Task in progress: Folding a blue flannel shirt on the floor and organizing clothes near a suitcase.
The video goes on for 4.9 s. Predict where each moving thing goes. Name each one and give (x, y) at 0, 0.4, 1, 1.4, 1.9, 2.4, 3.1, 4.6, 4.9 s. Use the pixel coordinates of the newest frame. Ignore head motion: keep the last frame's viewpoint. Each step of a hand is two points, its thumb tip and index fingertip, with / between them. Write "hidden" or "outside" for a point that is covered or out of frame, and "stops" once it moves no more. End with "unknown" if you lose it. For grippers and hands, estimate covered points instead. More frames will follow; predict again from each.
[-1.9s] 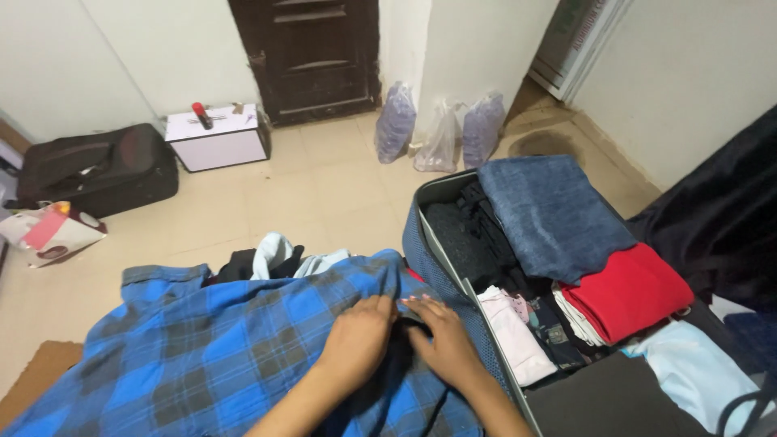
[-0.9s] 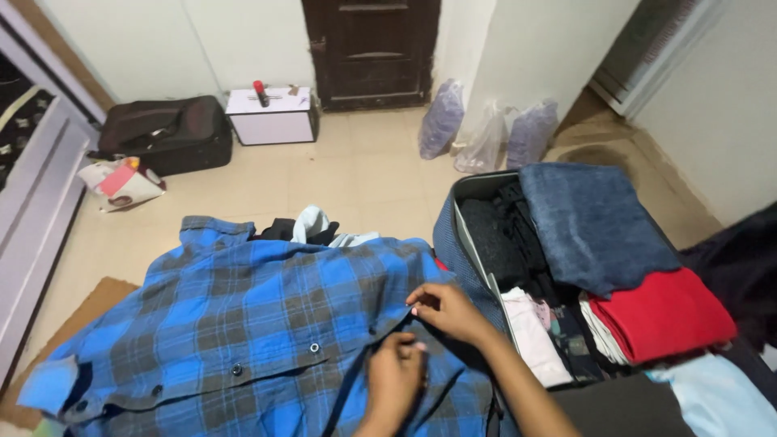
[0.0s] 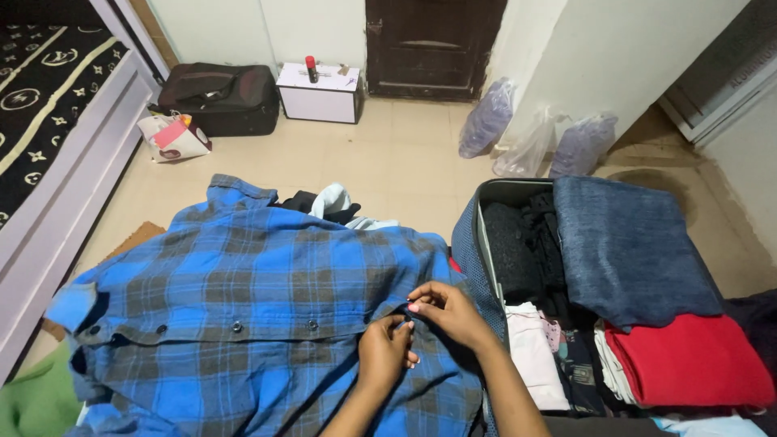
left hand: (412, 323)/(410, 321) (410, 327)/(409, 322) (409, 316)/(412, 332) (403, 319)/(402, 329) (404, 323)/(404, 332) (407, 322)/(412, 317) (404, 324)/(411, 322) (396, 313)/(404, 319) (398, 317)/(398, 327)
right hand: (412, 307)/(411, 302) (414, 309)/(406, 304) (412, 325)/(415, 314) (413, 325)/(412, 314) (413, 327)/(408, 313) (413, 314)/(411, 312) (419, 314)/(408, 312) (409, 320)/(409, 303) (410, 322)/(410, 304)

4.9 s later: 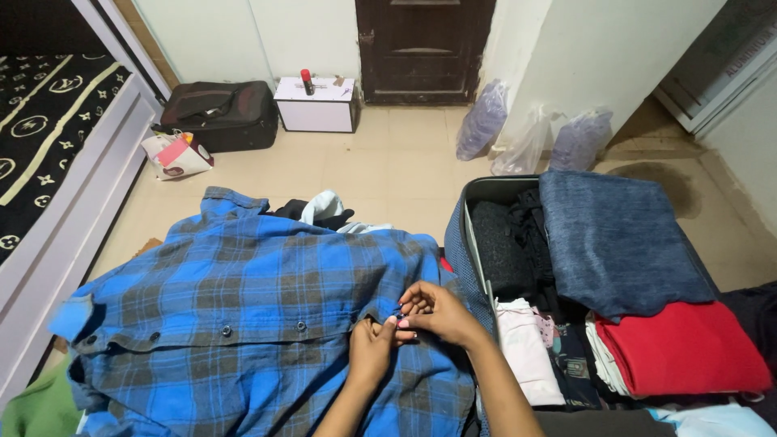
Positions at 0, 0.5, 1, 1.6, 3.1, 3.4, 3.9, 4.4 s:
blue plaid flannel shirt: (267, 324) (266, 323) (268, 322) (278, 323) (218, 341) (200, 345) (238, 331) (222, 329)
left hand: (392, 316)/(393, 327) (394, 318)/(385, 332) (393, 314)/(391, 330) (271, 318)/(274, 314) (96, 367)/(100, 333) (81, 333)/(91, 312) (132, 307)/(139, 279) (109, 286)/(59, 239)
right hand: (404, 320)/(403, 303) (402, 313)/(401, 309) (403, 313)/(406, 311) (417, 322)/(414, 301) outside (72, 427)/(101, 416) outside/(119, 421) outside

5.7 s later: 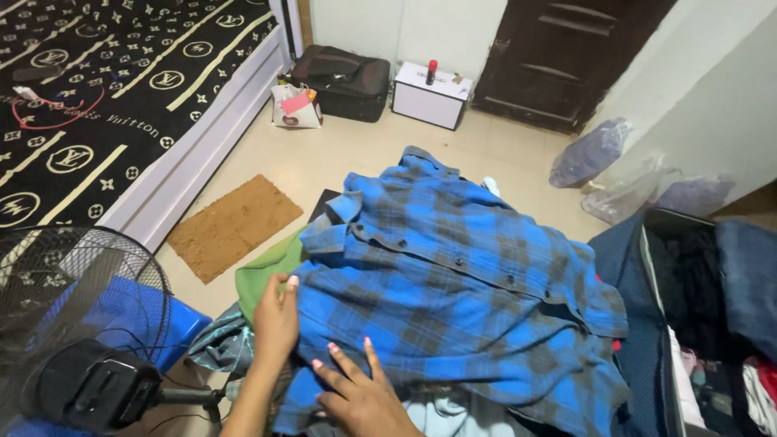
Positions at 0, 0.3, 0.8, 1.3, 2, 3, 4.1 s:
blue plaid flannel shirt: (447, 285) (448, 289) (440, 291) (451, 282) (452, 286) (567, 92) (570, 31)
left hand: (294, 278)/(291, 280) (269, 271)/(267, 275) (296, 262)/(296, 267) (307, 227)/(298, 217) (307, 240)/(310, 246) outside outside
right hand: (321, 411)/(323, 398) (294, 433)/(282, 401) (452, 418)/(463, 355) outside/(553, 389) outside/(600, 386) outside outside

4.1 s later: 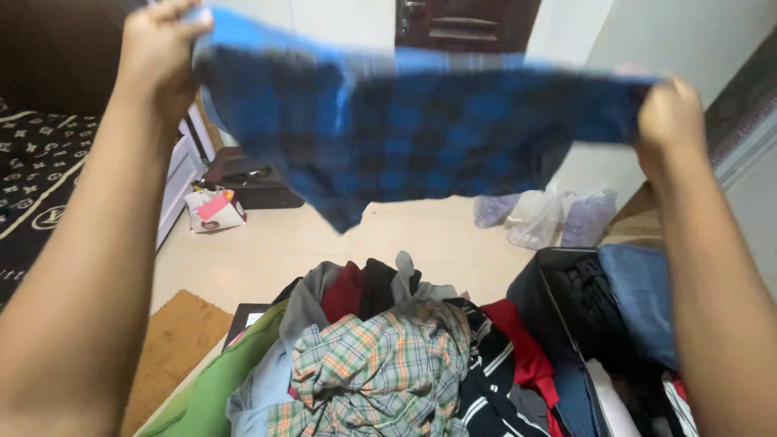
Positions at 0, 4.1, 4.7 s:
blue plaid flannel shirt: (407, 127) (384, 350) (384, 350)

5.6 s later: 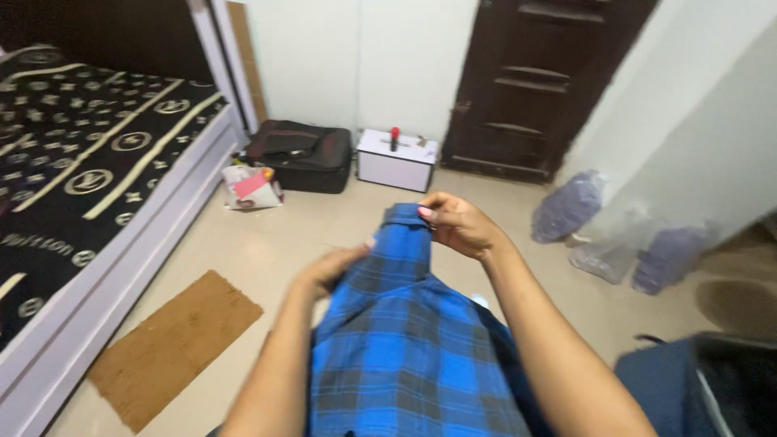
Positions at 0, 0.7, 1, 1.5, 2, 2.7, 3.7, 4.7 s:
blue plaid flannel shirt: (413, 376) (395, 374) (400, 373) (426, 383) (424, 393) (461, 400) (479, 399) (469, 399)
left hand: (367, 243)/(378, 262) (351, 208)/(351, 200) (345, 199)/(347, 189) (311, 228)/(321, 212) (264, 401)/(290, 387) (330, 381)/(358, 325) (309, 368)/(330, 333) (295, 349)/(311, 348)
right hand: (425, 211)/(422, 209) (479, 315)/(465, 302) (496, 338)/(481, 324) (631, 371)/(619, 362) outside/(631, 408) (391, 398)/(394, 389) outside (439, 354)/(452, 356)

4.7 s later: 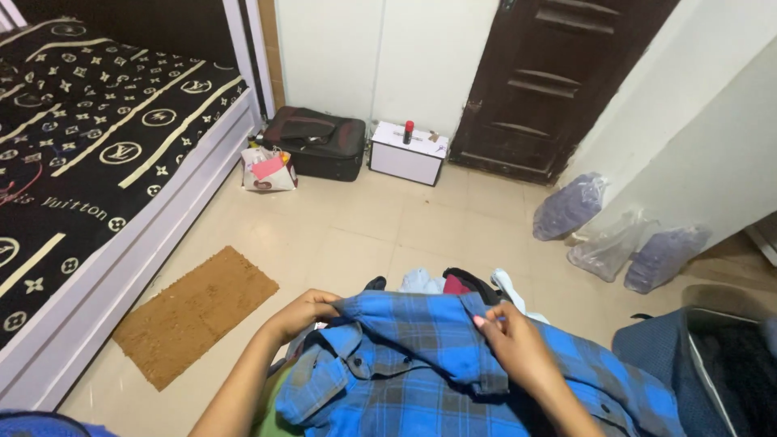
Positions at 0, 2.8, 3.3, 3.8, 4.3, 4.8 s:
blue plaid flannel shirt: (480, 376) outside (512, 431) (505, 407) (527, 417) (521, 404)
right hand: (477, 316)/(486, 319) outside outside outside outside/(481, 378) (407, 388)/(415, 327)

